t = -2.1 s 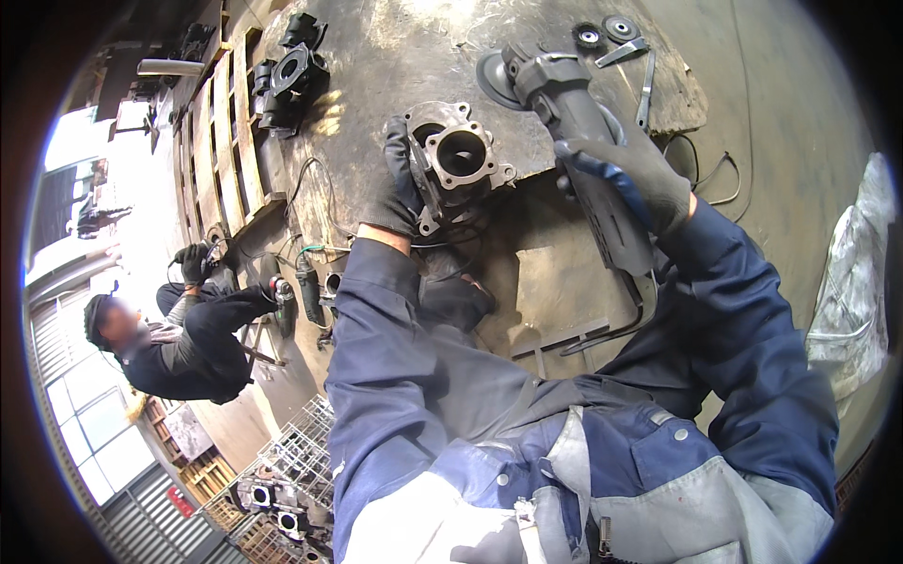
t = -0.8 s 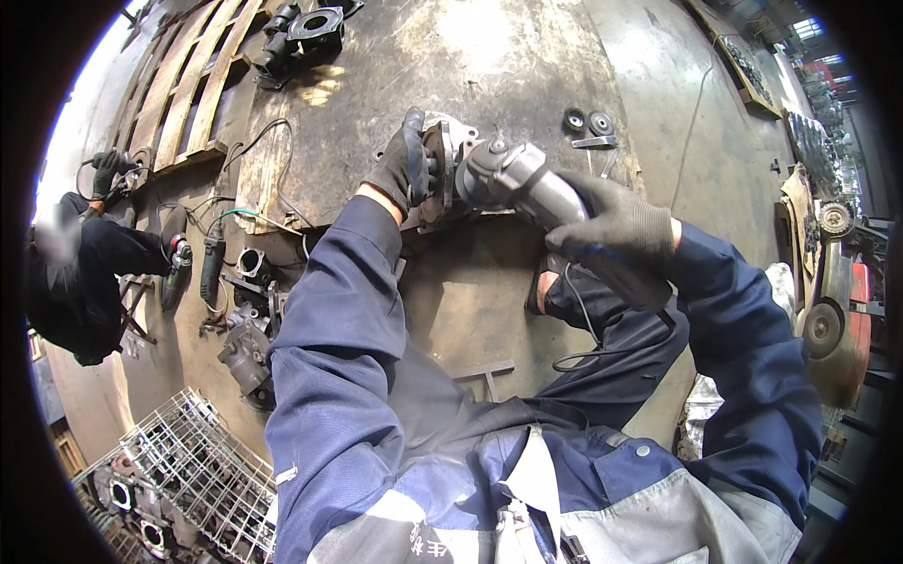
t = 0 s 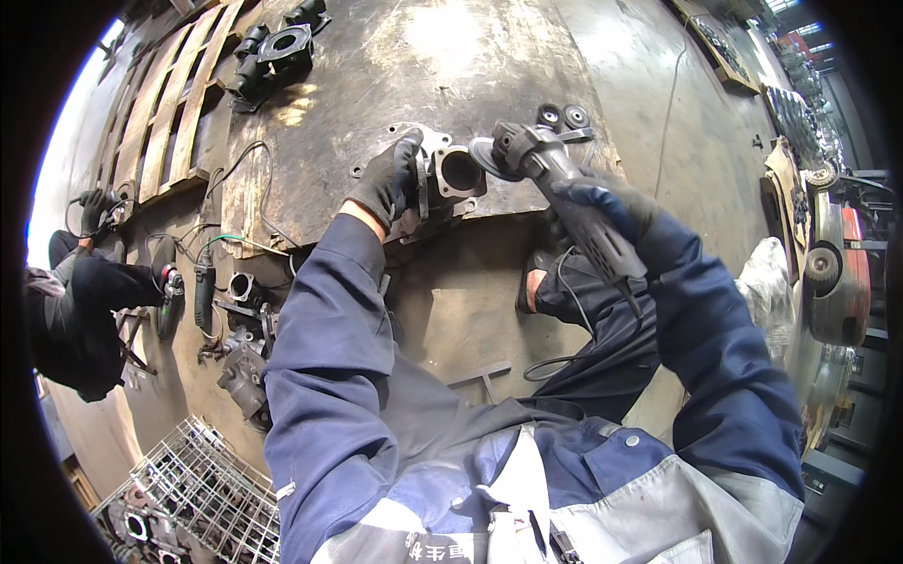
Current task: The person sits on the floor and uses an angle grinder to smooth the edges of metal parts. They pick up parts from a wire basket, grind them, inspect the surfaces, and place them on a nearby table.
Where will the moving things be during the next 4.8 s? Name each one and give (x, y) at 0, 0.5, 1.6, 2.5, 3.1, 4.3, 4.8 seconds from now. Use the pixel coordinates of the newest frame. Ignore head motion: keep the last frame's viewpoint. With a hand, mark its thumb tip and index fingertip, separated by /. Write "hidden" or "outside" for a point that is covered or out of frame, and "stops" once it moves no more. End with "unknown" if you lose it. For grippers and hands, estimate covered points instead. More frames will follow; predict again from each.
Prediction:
dark grey angle grinder: (564, 190) (557, 253) (565, 271) (581, 161) (566, 146) (604, 154) (606, 156)
metal casting with square flange: (446, 178) (440, 178) (442, 178) (433, 180) (447, 170) (443, 173) (257, 387)
left hand: (416, 131)/(438, 147) (410, 134)/(433, 149) (419, 133)/(437, 142) (416, 159)/(398, 155) (501, 161)/(516, 169) (429, 143)/(415, 162) (240, 386)/(251, 382)
right hand: (564, 186)/(549, 180) (559, 277)/(545, 240) (576, 274)/(553, 264) (588, 151)/(566, 144) (561, 152)/(548, 140) (628, 141)/(595, 134) (656, 168)/(628, 161)

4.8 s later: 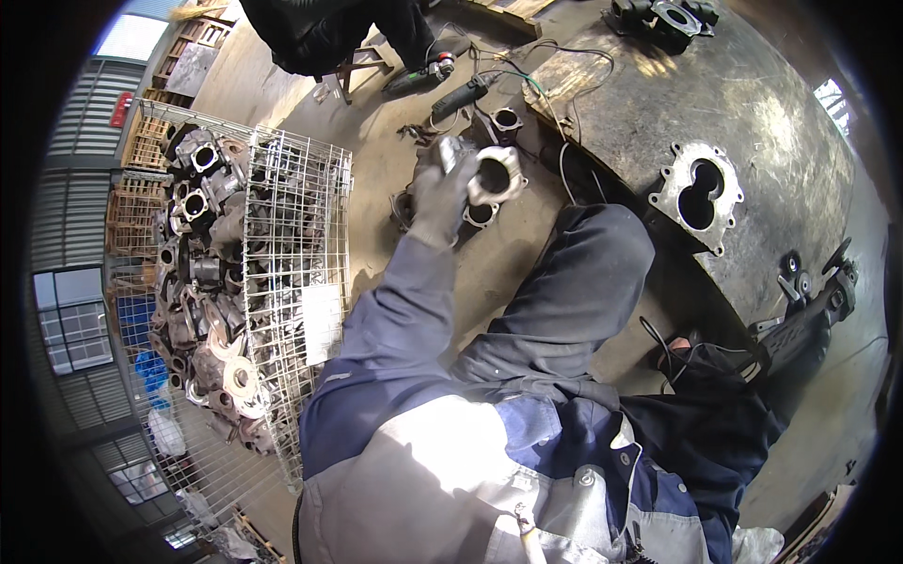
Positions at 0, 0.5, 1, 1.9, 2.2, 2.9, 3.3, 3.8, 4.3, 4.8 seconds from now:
dark grey angle grinder: (807, 321) (805, 348) (800, 352) (782, 311) (780, 273) (799, 283) (769, 270) (768, 305) (773, 284) hidden
metal casting with square flange: (480, 175) (434, 271) (429, 246) stops
left hand: (471, 158)/(471, 169) (426, 258)/(428, 263) (433, 261)/(440, 260) (666, 288)/(673, 249) (742, 350)/(731, 283) (721, 327)/(713, 303) (715, 329)/(709, 306) (715, 325)/(708, 304) (572, 195)/(575, 172) (364, 312)/(369, 313)
right hand: (823, 364)/(814, 341) (810, 418)/(804, 398) (816, 364)/(809, 341) (799, 309)/(781, 288) (767, 283)/(756, 264) (780, 294)/(793, 284) (752, 281)/(776, 279) (770, 316)/(776, 308) (767, 286)/(771, 272) (723, 299)/(729, 278)

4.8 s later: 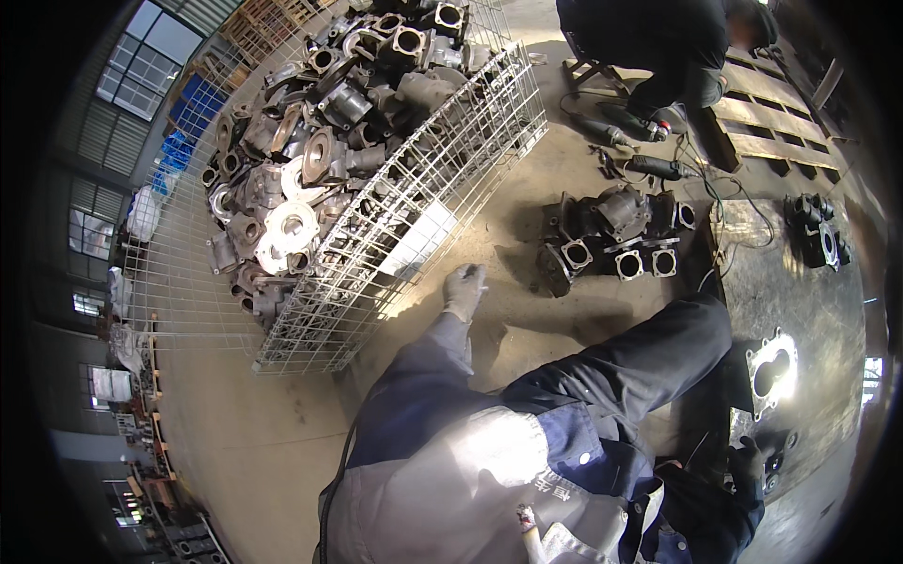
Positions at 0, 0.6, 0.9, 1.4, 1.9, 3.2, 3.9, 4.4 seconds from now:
metal casting with large round flange: (423, 90) (423, 90) (423, 90) (434, 96) (426, 105) (391, 121) (393, 117) (382, 122)
left hand: (480, 266)/(482, 270) (399, 168)/(383, 163) (411, 107)/(392, 99) (425, 83)/(412, 81) (407, 91)/(400, 99) (381, 127)/(375, 148) (375, 98)/(352, 93) (382, 116)/(366, 117)
right hand: (732, 453)/(742, 442) (733, 452)/(743, 446) (736, 470)/(748, 467) (719, 515)/(730, 517) (708, 526)/(716, 527) (730, 498)/(739, 496) (722, 510)/(729, 509) (717, 525)/(724, 524)

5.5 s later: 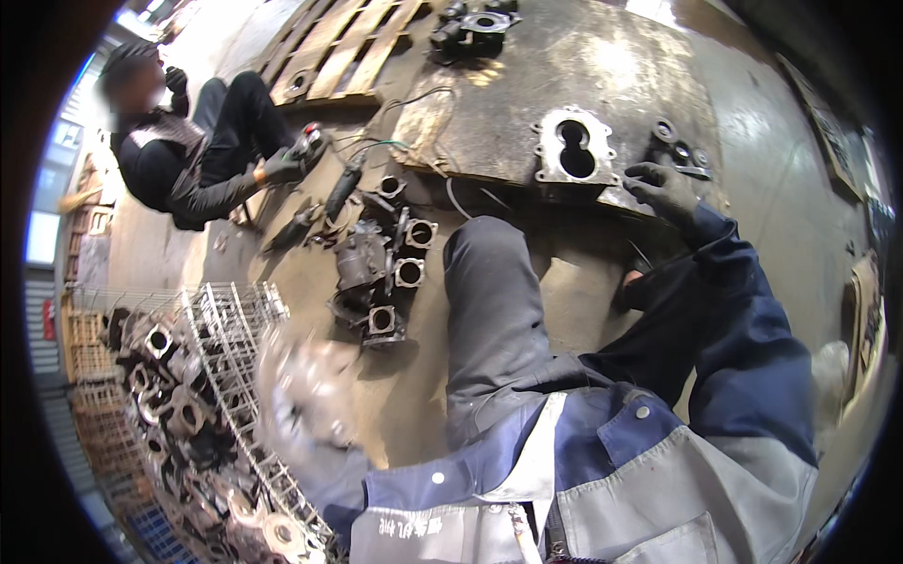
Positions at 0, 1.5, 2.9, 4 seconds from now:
metal casting with large round flange: (310, 388) (590, 146) (579, 149) (583, 150)
left hand: (324, 350)/(303, 329) (565, 134)/(562, 140) (551, 149)/(545, 153) (554, 138)/(543, 140)
right hand: (629, 184)/(629, 180) (591, 171)/(585, 192) (601, 169)/(598, 173) (603, 170)/(601, 177)

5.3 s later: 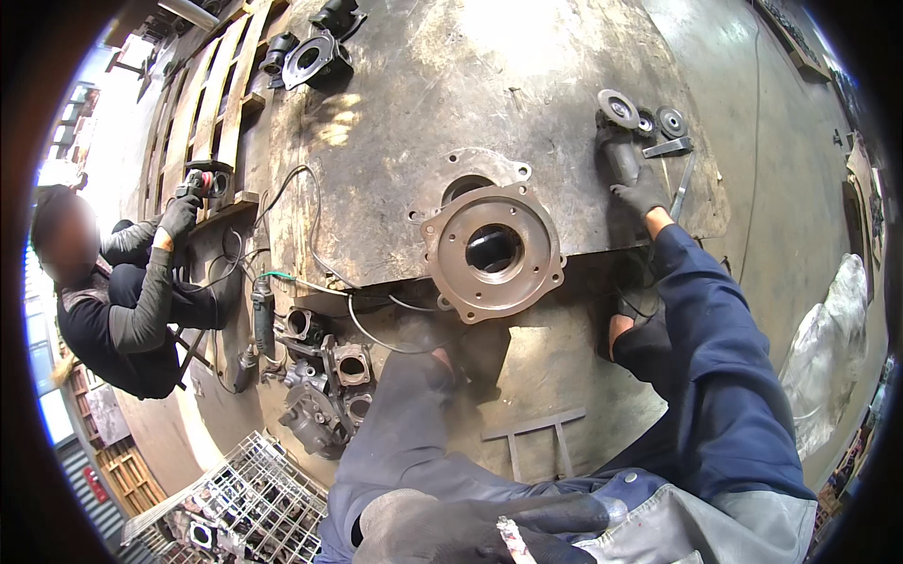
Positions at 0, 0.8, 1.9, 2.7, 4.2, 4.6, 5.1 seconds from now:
dark grey angle grinder: (621, 152) (745, 237) (698, 251) (692, 282) (611, 293) (599, 290) (528, 311)
lit cigarette: (514, 540) (487, 245) (728, 373) outside outside stops
left hand: (475, 558)/(554, 515) (509, 338)/(503, 308) unknown
right hand: (615, 188)/(636, 168) (741, 278)/(704, 241) (682, 339)/(646, 288) (691, 308)/(646, 234) (594, 346)/(590, 274) (599, 324)/(605, 239) (512, 339)/(513, 264)

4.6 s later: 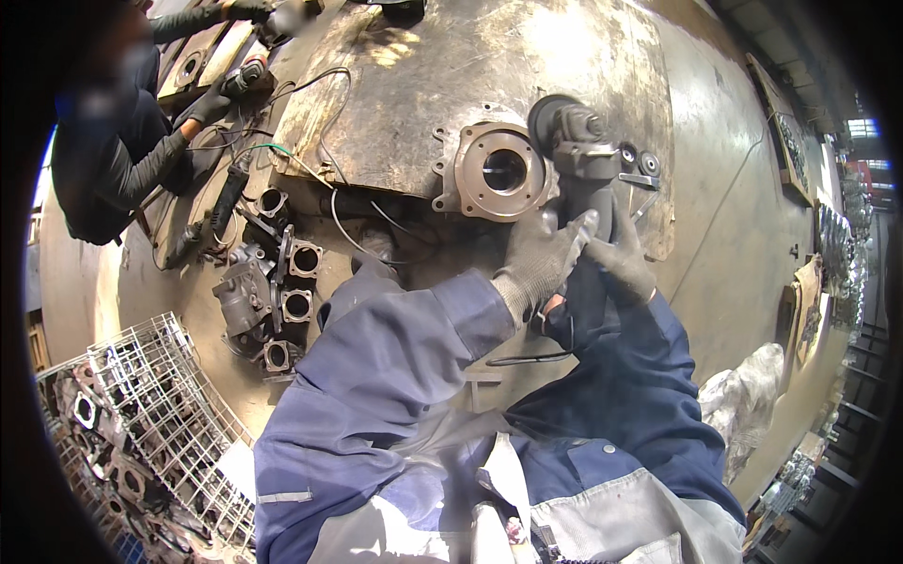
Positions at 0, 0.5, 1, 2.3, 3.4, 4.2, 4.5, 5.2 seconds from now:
dark grey angle grinder: (586, 204) (541, 194) (515, 220) (604, 218) (518, 268) (587, 250) (578, 314) (682, 217)
left hand: (595, 214)/(580, 212) (439, 128)/(449, 151) (316, 84)/(350, 85) (348, 74)/(370, 73) (347, 71)/(373, 71) (363, 70)/(381, 70) (363, 68)/(387, 69) (520, 225)/(511, 177)
right hand: (577, 233)/(591, 185) (523, 208)/(527, 173) (497, 249)/(505, 194) (606, 215)/(584, 213) (520, 314)/(522, 247) (588, 251)/(581, 234) (593, 315)/(570, 294) (699, 208)/(671, 189)

